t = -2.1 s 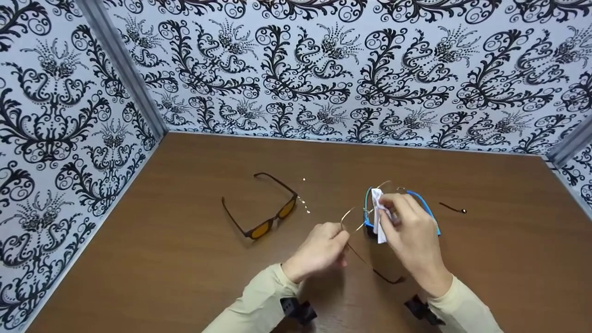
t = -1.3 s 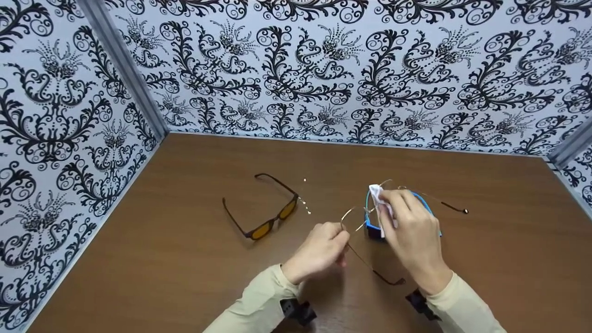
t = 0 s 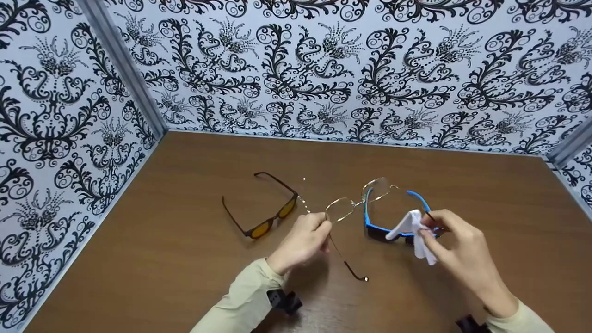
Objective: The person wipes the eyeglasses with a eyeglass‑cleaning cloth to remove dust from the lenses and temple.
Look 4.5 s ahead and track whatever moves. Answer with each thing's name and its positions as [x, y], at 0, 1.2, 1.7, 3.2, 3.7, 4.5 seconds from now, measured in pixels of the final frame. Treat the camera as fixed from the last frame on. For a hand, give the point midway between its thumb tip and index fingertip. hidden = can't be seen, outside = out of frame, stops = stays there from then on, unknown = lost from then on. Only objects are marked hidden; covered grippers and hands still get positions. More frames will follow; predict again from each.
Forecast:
thin metal-framed eyeglasses: [358, 203] [353, 207] [362, 216] [340, 200] [337, 198] [345, 203]
white cleaning cloth: [415, 233] [419, 232] [411, 223] [417, 251] [408, 246] [397, 247]
left hand: [330, 233] [322, 232] [328, 239] [309, 223] stops
right hand: [424, 229] [427, 221] [417, 212] [417, 241] [416, 231] [404, 237]

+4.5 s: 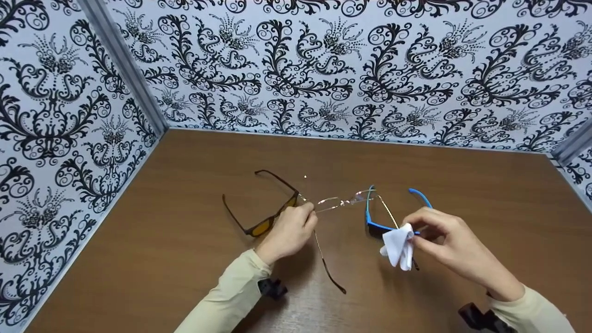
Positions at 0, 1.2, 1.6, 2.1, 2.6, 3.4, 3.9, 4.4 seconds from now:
thin metal-framed eyeglasses: [346, 202] [352, 207] [348, 204] [338, 194] [345, 200] [359, 205] stops
white cleaning cloth: [399, 246] [393, 243] [399, 258] [396, 263] [368, 267] [335, 250] [339, 230] [338, 240]
left hand: [312, 222] [317, 225] [316, 220] [310, 215] [318, 219] [328, 226] [335, 224] [332, 223]
right hand: [406, 235] [405, 233] [412, 250] [408, 253] [379, 259] [349, 243] [345, 223] [342, 238]

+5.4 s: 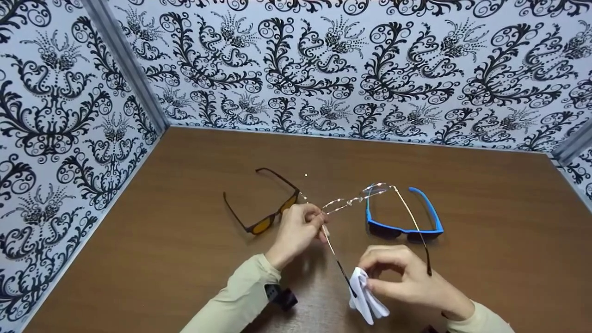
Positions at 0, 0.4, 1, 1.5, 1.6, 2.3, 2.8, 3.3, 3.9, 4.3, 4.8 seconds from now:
thin metal-framed eyeglasses: [355, 199] [354, 197] [357, 200] [363, 206] [364, 206] [358, 198] [358, 198] [364, 199] [370, 203] [360, 197] [363, 198]
white cleaning cloth: [364, 296] [369, 305] [349, 296] [336, 263] [335, 260] [340, 289] [349, 289] [337, 255] [336, 255] [347, 274] [342, 266]
right hand: [364, 283] [369, 292] [349, 275] [341, 249] [340, 245] [343, 277] [350, 281] [348, 245] [344, 239] [357, 263] [349, 251]

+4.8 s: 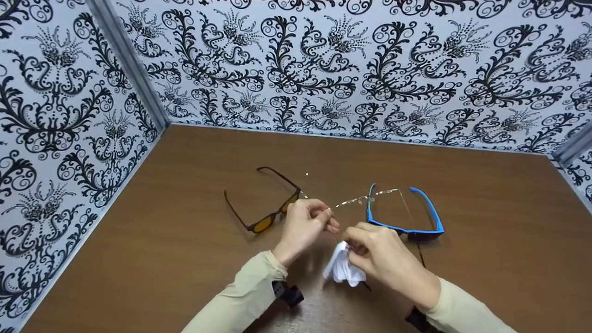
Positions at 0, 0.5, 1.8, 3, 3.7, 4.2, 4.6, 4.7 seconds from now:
thin metal-framed eyeglasses: [364, 198] [368, 200] [342, 162] [330, 215] stops
white cleaning cloth: [343, 265] [339, 233] [391, 234] [397, 234] [402, 230] [411, 234] [417, 237] [417, 237]
left hand: [335, 217] [335, 218] [310, 175] [303, 219] [294, 218] [303, 217] [353, 214] [360, 214]
right hand: [351, 251] [353, 224] [411, 228] [416, 227] [418, 224] [430, 225] [434, 226] [435, 226]

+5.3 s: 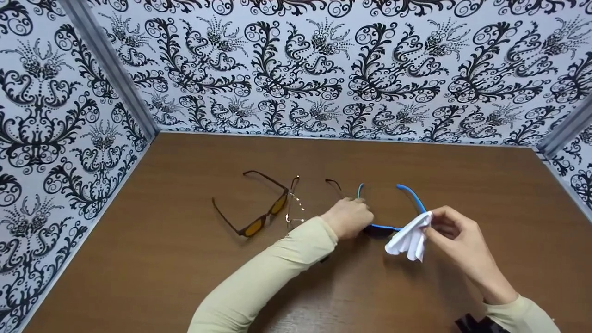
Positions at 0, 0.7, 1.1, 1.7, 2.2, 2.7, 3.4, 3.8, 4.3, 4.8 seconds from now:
white cleaning cloth: [410, 237] [411, 235] [398, 218] [378, 207] [362, 227] [362, 218] [370, 216] [375, 223] [362, 224] [371, 209]
blue-framed sunglasses: [394, 229] [386, 207] [385, 195] [375, 190] [363, 187] [364, 190] [370, 197] [371, 198] [369, 193] [375, 200]
left hand: [361, 227] [354, 214] [353, 221] [355, 226] [350, 227] [354, 229] [357, 236] [358, 237] [358, 233] [360, 240]
right hand: [426, 226] [422, 222] [405, 208] [377, 203] [360, 226] [361, 217] [369, 217] [379, 223] [363, 229] [372, 211]

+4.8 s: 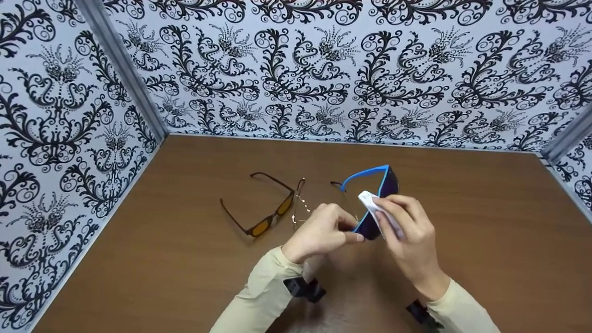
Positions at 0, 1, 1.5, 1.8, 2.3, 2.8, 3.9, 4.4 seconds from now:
white cleaning cloth: [376, 209] [407, 195] [390, 199] [404, 195] [388, 205] [411, 193] [395, 197] [400, 207]
blue-framed sunglasses: [380, 200] [380, 203] [380, 199] [379, 202] [378, 199] [386, 218] stops
left hand: [365, 240] [360, 243] [362, 238] [360, 240] [360, 240] [365, 255] [364, 259] [360, 260]
right hand: [378, 211] [413, 192] [391, 200] [406, 194] [387, 203] [412, 186] [397, 195] [399, 201]

